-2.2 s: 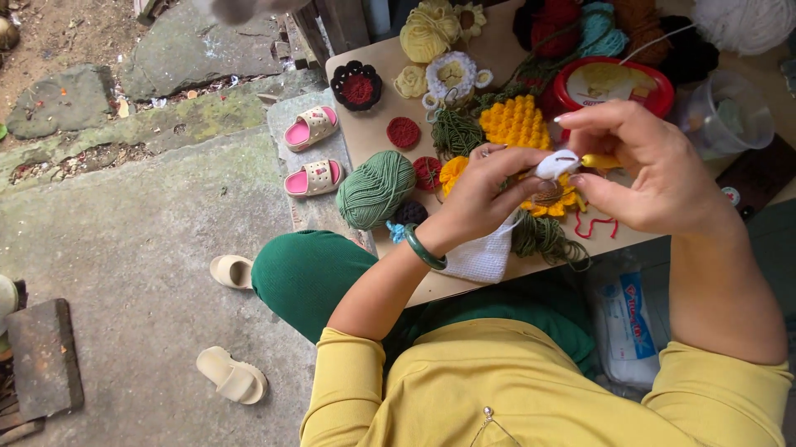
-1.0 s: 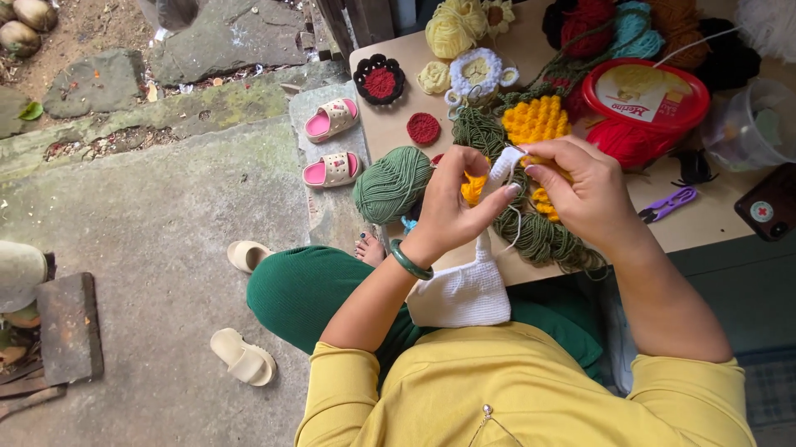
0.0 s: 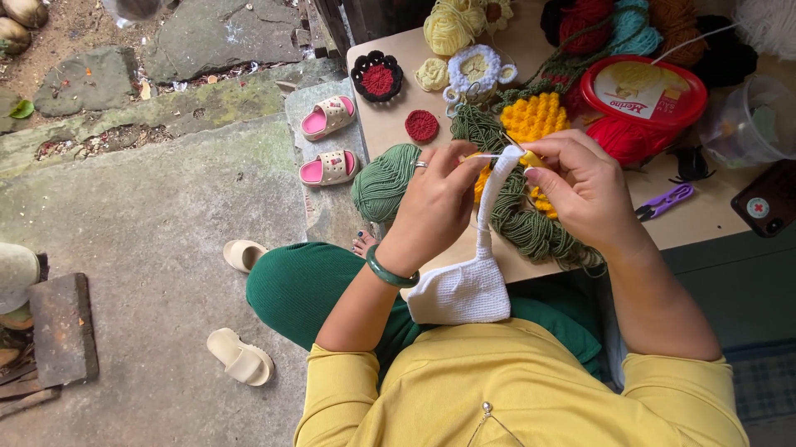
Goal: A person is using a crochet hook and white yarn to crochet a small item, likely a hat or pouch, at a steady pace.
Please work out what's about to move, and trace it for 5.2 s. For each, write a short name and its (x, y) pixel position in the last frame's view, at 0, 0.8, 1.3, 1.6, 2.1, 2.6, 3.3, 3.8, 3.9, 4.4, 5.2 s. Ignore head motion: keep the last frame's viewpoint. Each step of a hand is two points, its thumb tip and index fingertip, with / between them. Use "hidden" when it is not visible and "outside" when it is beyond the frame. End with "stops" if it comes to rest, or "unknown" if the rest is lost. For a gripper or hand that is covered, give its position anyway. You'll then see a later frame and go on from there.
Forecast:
yellow-handled crochet hook: (530, 158) (538, 176) (534, 188) (533, 191) (537, 202) hidden hidden (535, 203) (533, 204) (538, 204) (546, 205)
left hand: (476, 177)/(489, 161) (513, 188)/(517, 140) (517, 198)/(524, 146) (510, 201)/(518, 143) (504, 196)/(521, 148) (506, 196)/(528, 155) (512, 194)/(529, 153) (516, 196)/(518, 148) (517, 197)/(516, 140) (516, 204)/(519, 140) (530, 211)/(549, 171)
right hand: (530, 165)/(524, 144) (542, 179)/(536, 156) (538, 189)/(527, 172) (547, 199)/(531, 184) (566, 208)/(534, 190) (566, 211)/(532, 191) (547, 211)/(531, 189) (540, 211)/(532, 186) (539, 209)/(533, 185) (552, 210)/(536, 193) (552, 210)/(543, 186)

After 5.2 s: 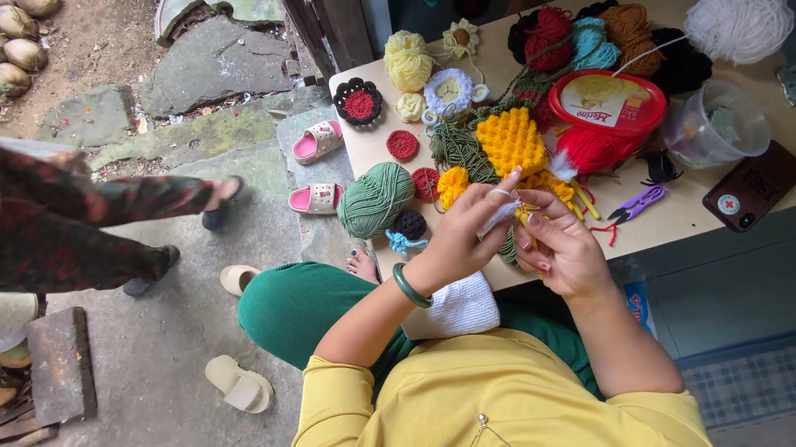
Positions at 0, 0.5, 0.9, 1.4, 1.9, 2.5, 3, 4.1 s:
yellow-handled crochet hook: (522, 214) (533, 220) (525, 224) (529, 234) hidden hidden (520, 230) (522, 233)
left hand: (507, 220)/(519, 181) (495, 221)/(505, 175) (487, 222)/(506, 184) (506, 234)/(519, 185) (504, 229)/(521, 186) (503, 217)/(522, 189) (504, 216)/(519, 191) (501, 230)/(513, 197)
right hand: (529, 218)/(518, 195) (533, 223)/(535, 204) (530, 233)/(522, 225) (532, 236)/(517, 211) (544, 235)/(519, 221) (542, 238)/(516, 217) (524, 237)/(514, 210) (526, 237)/(509, 215)

